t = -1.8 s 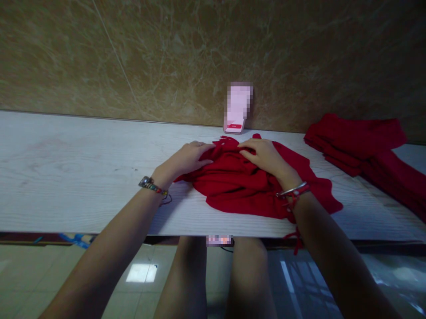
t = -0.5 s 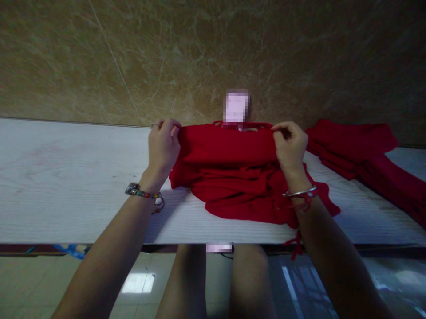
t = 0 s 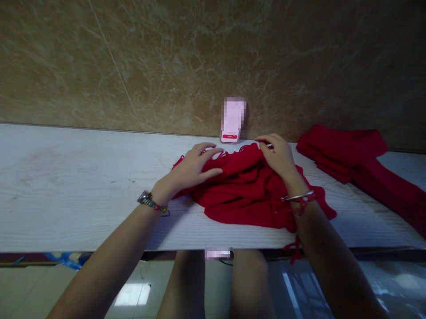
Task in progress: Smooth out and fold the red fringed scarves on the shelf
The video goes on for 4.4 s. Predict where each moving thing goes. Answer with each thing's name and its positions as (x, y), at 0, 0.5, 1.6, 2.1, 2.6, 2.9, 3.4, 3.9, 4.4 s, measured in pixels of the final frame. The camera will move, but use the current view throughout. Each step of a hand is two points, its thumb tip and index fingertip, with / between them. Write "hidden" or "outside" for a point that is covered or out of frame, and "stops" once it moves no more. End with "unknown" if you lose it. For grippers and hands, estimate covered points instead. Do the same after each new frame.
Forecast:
red fringed scarf: (243, 189) (244, 185) (136, 158) (139, 156) stops
left hand: (221, 170)/(223, 152) (251, 214)/(268, 181) (128, 169)/(123, 143) (204, 169)/(210, 156) (211, 177)/(214, 164) (211, 176)/(214, 164) (209, 176)/(213, 165) (205, 163)/(210, 153) (213, 177)/(215, 162)
right hand: (260, 144)/(251, 143) (283, 204)/(286, 186) (251, 178)/(244, 170) (253, 173)/(247, 166) (252, 177)/(244, 167) (241, 191)/(235, 178) (273, 174)/(267, 165) (256, 172)/(247, 171) (243, 168)/(244, 158)

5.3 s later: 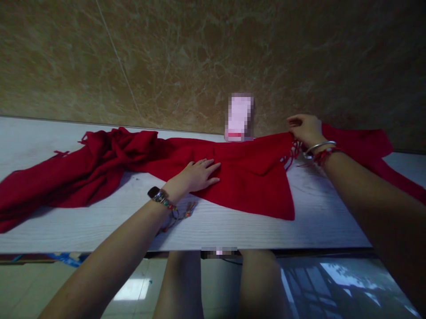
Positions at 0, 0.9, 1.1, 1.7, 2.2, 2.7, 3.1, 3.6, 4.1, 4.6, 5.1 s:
left hand: (218, 178)/(219, 164) (218, 177)/(217, 164) (218, 176)/(219, 164) (223, 183)/(225, 172) (217, 166)/(228, 162) (224, 178)/(219, 182) (227, 191)/(229, 176) (226, 189)/(229, 175) (225, 187)/(228, 175) (226, 187)/(228, 174) (229, 184)/(228, 170)
right hand: (289, 128)/(283, 124) (266, 202)/(260, 182) (267, 207)/(252, 196) (293, 187)/(274, 178) (305, 170)/(290, 163) (308, 203)/(297, 200) (281, 175)/(281, 174) (276, 168)/(275, 163) (281, 161)/(283, 150) (297, 171)/(293, 162) (294, 178)/(286, 171)

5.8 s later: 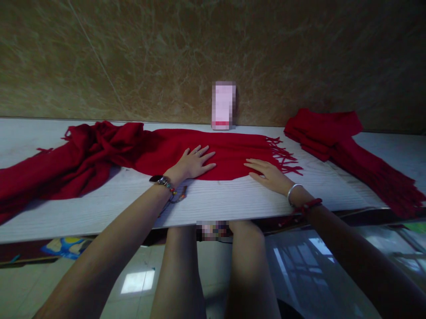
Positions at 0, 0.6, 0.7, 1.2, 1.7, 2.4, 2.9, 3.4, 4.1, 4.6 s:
left hand: (214, 164)/(214, 153) (215, 168)/(228, 161) (210, 164)/(227, 155) (209, 157)/(224, 145) (210, 158)/(224, 154) (210, 160)/(223, 155) (217, 176)/(222, 162) (217, 171)/(222, 166) (236, 160)/(233, 154) (242, 166)/(240, 155)
right hand: (250, 173)/(241, 166) (266, 161)/(259, 151) (268, 161)/(259, 152) (245, 166)/(242, 157) (235, 162)/(233, 154) (256, 154)/(248, 151) (274, 166)/(258, 159) (300, 187)/(277, 180) (273, 174)/(265, 164) (295, 168)/(292, 162)

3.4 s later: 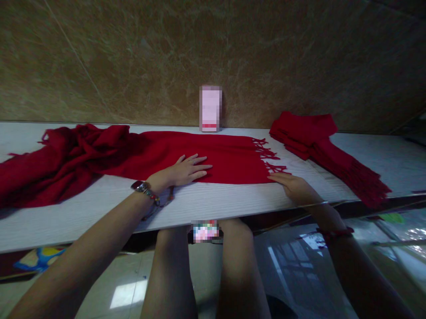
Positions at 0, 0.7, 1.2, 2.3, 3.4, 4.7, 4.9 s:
left hand: (205, 172)/(211, 167) (223, 161)/(221, 155) (229, 166)/(228, 156) unknown
right hand: (284, 184)/(263, 179) (259, 173)/(251, 164) (279, 167)/(276, 161) (265, 155)/(257, 151) (274, 158)/(273, 151) (282, 172)/(273, 169) (281, 173)/(271, 172)

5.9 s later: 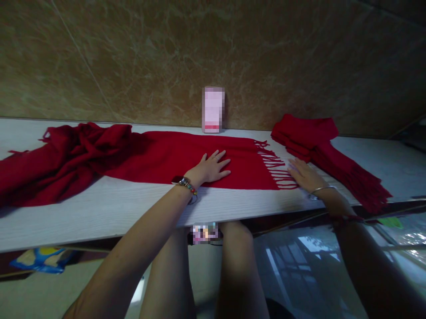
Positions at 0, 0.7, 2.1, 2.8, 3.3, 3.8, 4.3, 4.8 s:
left hand: (230, 171)/(229, 161) (231, 178)/(228, 162) (233, 156)/(228, 141) (234, 156)/(227, 146) (234, 155)/(227, 144) (234, 155)/(227, 143) (234, 156)/(230, 143) (236, 157)/(229, 147)
right hand: (285, 169)/(282, 162) (239, 151)/(237, 143) (247, 143)/(243, 142) (243, 154)/(240, 153) (245, 152)/(245, 155) (247, 151)/(245, 153) (245, 128)/(240, 128) (241, 152)/(239, 142)

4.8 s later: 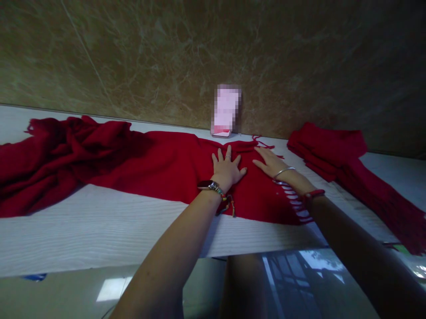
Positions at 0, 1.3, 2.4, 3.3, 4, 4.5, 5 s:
right hand: (251, 161)/(251, 149) (281, 161)/(280, 161) unknown

